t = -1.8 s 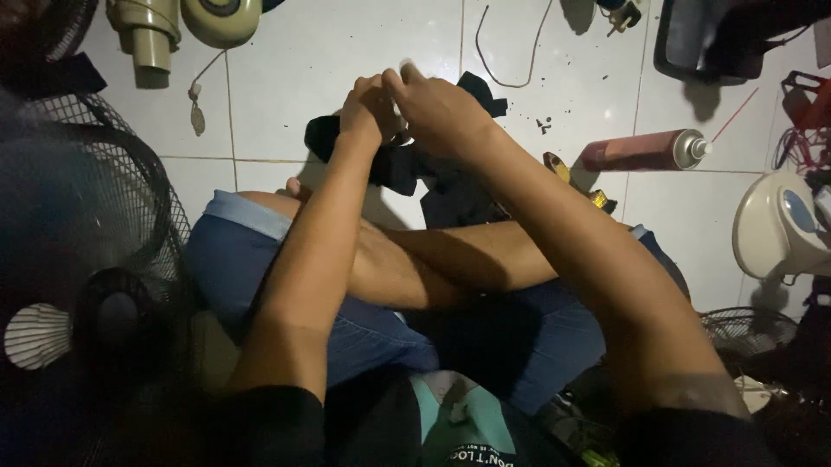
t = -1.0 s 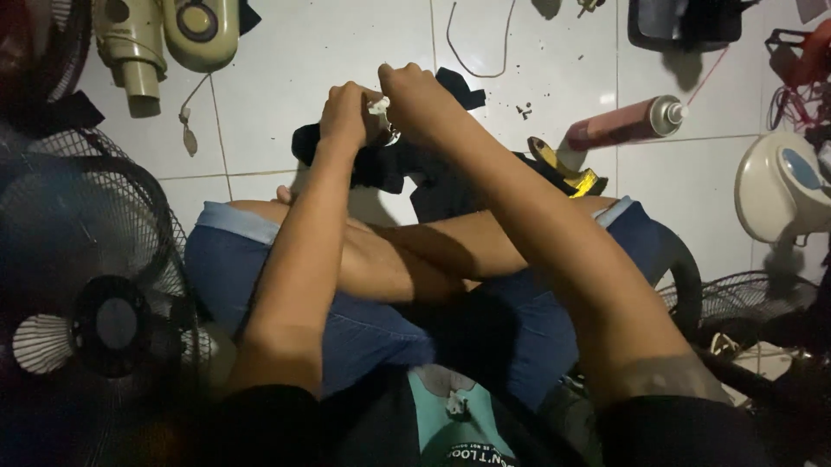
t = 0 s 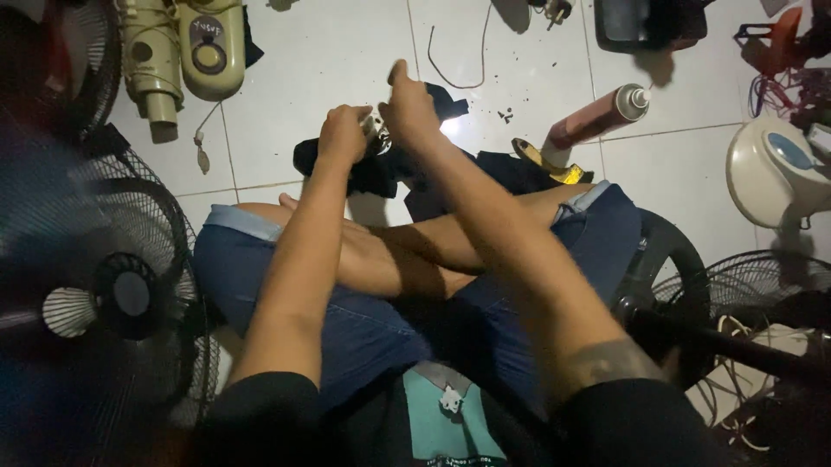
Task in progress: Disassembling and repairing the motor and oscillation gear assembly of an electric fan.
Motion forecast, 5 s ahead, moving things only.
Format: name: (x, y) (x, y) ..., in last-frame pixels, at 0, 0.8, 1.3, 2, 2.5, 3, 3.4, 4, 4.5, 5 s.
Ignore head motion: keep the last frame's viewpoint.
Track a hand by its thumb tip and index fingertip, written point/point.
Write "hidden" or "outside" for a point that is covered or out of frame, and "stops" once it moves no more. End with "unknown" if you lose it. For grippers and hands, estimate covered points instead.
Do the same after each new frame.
metal fan motor housing with white gearbox: (373, 131) (379, 102) (373, 97) (348, 91) (298, 88) (328, 89) (372, 115) (388, 125) (388, 136) (382, 138)
small red-handled screwdriver: hidden (499, 143) (454, 163) (440, 171) (448, 179) stops
small black wiping cloth: (374, 176) (374, 176) (374, 176) (374, 176) (346, 199) (373, 204) (421, 111) (391, 140) (428, 105) (410, 108)
left hand: (366, 132)/(367, 113) (352, 55)/(367, 78) (330, 80)/(360, 75) (290, 89)/(343, 71) (250, 97)/(288, 69) (282, 78)/(318, 61) (337, 91)/(368, 96) (355, 105)/(385, 114) (353, 105)/(388, 115) (351, 110)/(387, 120)
right hand: (387, 109)/(396, 81) (494, 143)/(511, 134) (463, 176)/(464, 159) (440, 190)/(428, 179) (367, 204)/(355, 192) (377, 189)/(369, 181) (435, 115)/(425, 88) (414, 156)/(399, 140) (445, 94)/(450, 78) (414, 122)/(397, 104)

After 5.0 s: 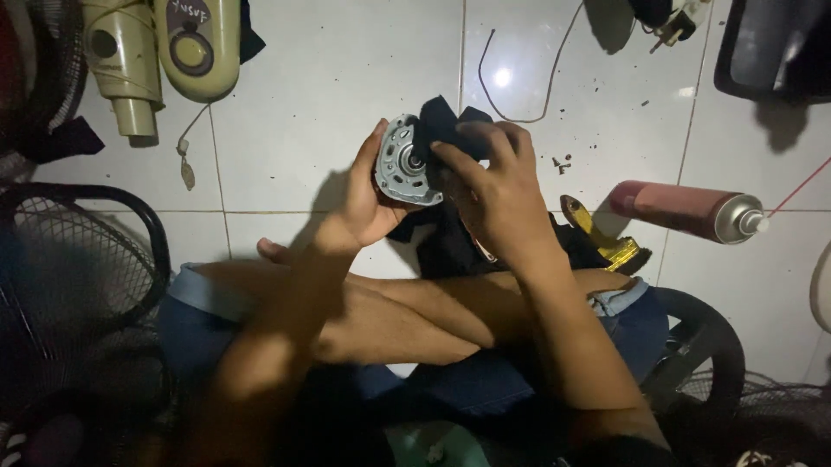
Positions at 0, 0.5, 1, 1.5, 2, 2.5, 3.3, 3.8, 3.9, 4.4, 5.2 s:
metal fan motor housing with white gearbox: (410, 160) (421, 162) (415, 159) (428, 159) (421, 165) (421, 154) (437, 143) (433, 150) (435, 150) (437, 152) (437, 176)
small black wiping cloth: (451, 132) (457, 154) (469, 153) (450, 186) (445, 189) (514, 170) (463, 165) (531, 212) (558, 231) (609, 295) (615, 299)
left hand: (378, 123)/(421, 135) (407, 135)/(422, 143) (385, 136)/(413, 125) (402, 160)/(413, 115) (399, 140)/(409, 121) (385, 127)/(419, 122) (444, 141)/(427, 118) (395, 124)/(430, 114) (393, 121)/(438, 110) (394, 124)/(435, 118) (410, 185)/(438, 123)
right hand: (448, 167)/(431, 147) (448, 168)/(453, 159) (501, 150)/(486, 146) (435, 202)/(446, 179) (439, 203)/(424, 198) (504, 171)/(515, 153) (462, 175)/(462, 155) (552, 206)/(549, 198) (556, 232)/(559, 221) (625, 295)/(629, 288) (628, 291)/(633, 288)

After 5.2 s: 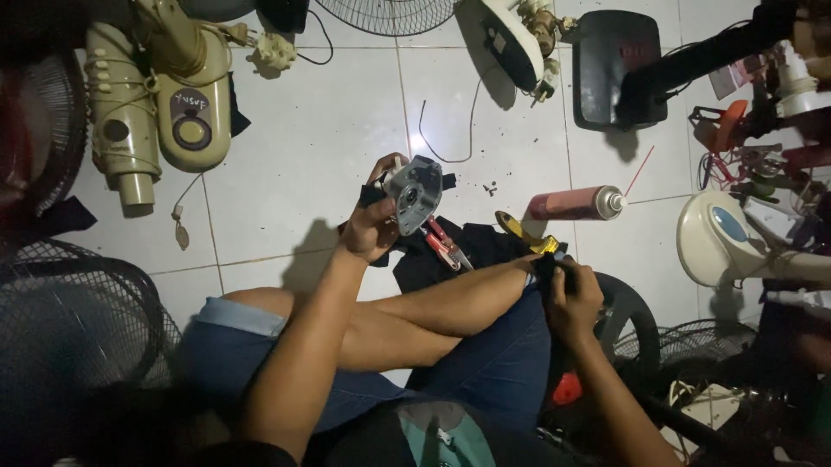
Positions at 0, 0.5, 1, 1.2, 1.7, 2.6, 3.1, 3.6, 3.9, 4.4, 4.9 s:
metal fan motor housing with white gearbox: (412, 193) (408, 180) (410, 180) (408, 180) (405, 185) (384, 189) (406, 202) (431, 220) (425, 224) (418, 212) (446, 207)
small black wiping cloth: (551, 274) (431, 188) (424, 214) (430, 211) (482, 187) (412, 186) (442, 193) (461, 217) (459, 218) (450, 205) (474, 185)
left hand: (396, 200)/(404, 159) (405, 187)/(402, 161) (415, 198)/(401, 160) (421, 202)/(404, 160) (385, 163)/(410, 156) (351, 169)/(374, 167) (385, 184)/(414, 172) (440, 246)/(432, 193) (434, 247)/(429, 197) (434, 235)/(422, 187) (442, 229)/(441, 181)
right hand: (558, 268)/(560, 265) (427, 199)/(423, 178) (422, 212)/(421, 210) (425, 212)/(418, 210) (514, 175)/(508, 171) (410, 207)/(419, 168) (454, 186)/(430, 162) (465, 216)/(457, 199) (462, 214)/(462, 204) (443, 210)/(446, 205) (480, 202)/(481, 180)

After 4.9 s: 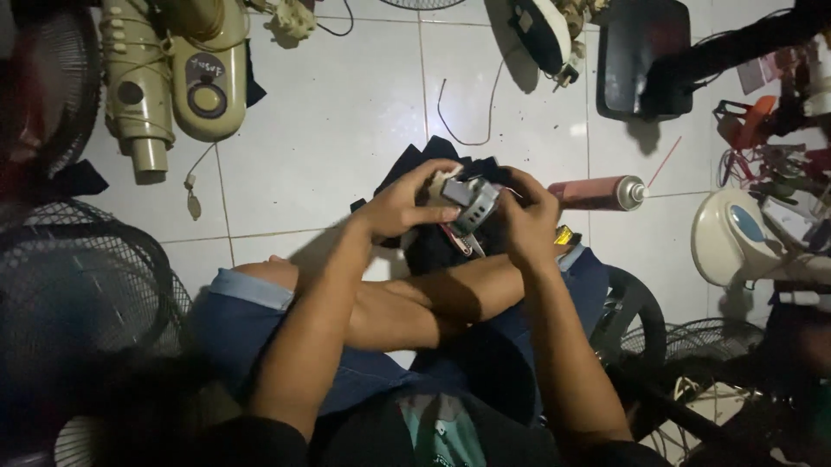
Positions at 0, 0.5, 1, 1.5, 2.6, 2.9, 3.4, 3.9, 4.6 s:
metal fan motor housing with white gearbox: (464, 198) (445, 179) (435, 183) (444, 184) (454, 175) stops
small black wiping cloth: (493, 176) (495, 171) (476, 182) (491, 193) (489, 196) (486, 192) (496, 189) (494, 188) (482, 199)
left hand: (458, 221)/(459, 171) (444, 182)/(441, 150) (455, 176)/(438, 163) (451, 192)/(443, 146) (465, 194)/(456, 151) (462, 185)/(447, 152) (468, 190)/(442, 140) (464, 203)/(436, 123) (453, 204)/(439, 131)
right hand: (498, 195)/(501, 172) (501, 189)/(503, 165) (488, 194)/(472, 184) (497, 196)/(487, 176) (479, 204)/(483, 193) (470, 198)/(482, 187) (483, 186)/(489, 179) (482, 183)/(488, 179) (472, 193)/(478, 192)

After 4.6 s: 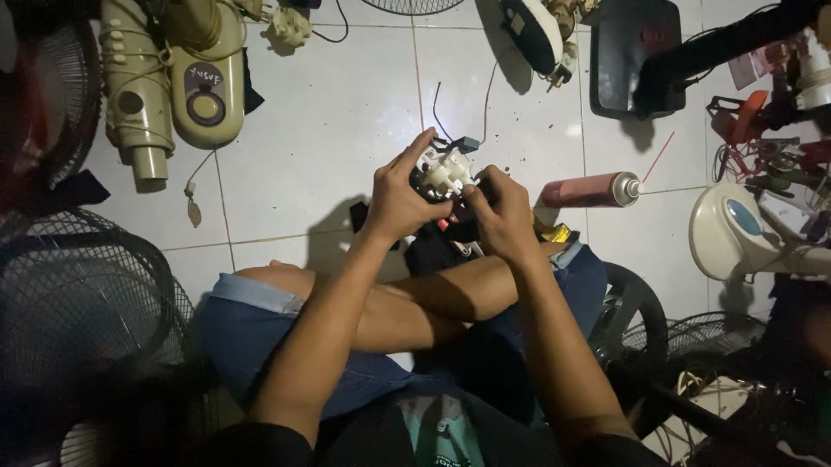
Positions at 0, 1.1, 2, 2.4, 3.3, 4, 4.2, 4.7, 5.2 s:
metal fan motor housing with white gearbox: (444, 174) (438, 170) (435, 166) (407, 166) (409, 167) (416, 169) (409, 166) (412, 169) (415, 172)
small black wiping cloth: (479, 197) (468, 208) (464, 210) (429, 210) (442, 196) (450, 187) (442, 196) (438, 206) (444, 202)
left hand: (451, 203)/(435, 131) (448, 197)/(422, 121) (407, 156)/(418, 124) (355, 139)/(393, 125) (378, 136)/(398, 130) (385, 136)/(399, 126) (382, 136)/(396, 129) (382, 136)/(399, 130) (385, 137)/(404, 131)
right hand: (469, 191)/(475, 191) (474, 182)/(463, 206) (456, 194)/(451, 201) (425, 199)/(421, 208) (440, 187)/(434, 199) (444, 174)/(439, 186) (431, 179)/(438, 182) (441, 179)/(429, 194) (438, 191)/(439, 179)

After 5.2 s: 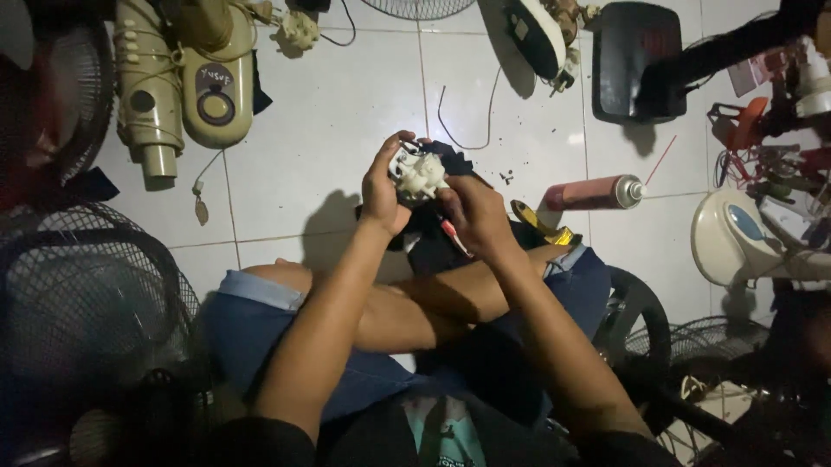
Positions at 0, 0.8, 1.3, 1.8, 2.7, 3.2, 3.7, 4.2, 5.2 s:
small black wiping cloth: (448, 204) (457, 202) (455, 204) (461, 213) (455, 211) (433, 216) (448, 204) (441, 205) (451, 202)
right hand: (442, 192)/(443, 181) (442, 188)/(449, 180) (441, 187)/(441, 189) (461, 172)/(442, 210) (461, 183)/(453, 201) (432, 200)/(431, 220) (450, 194)/(444, 192) (448, 192)/(438, 196) (452, 185)/(446, 197)

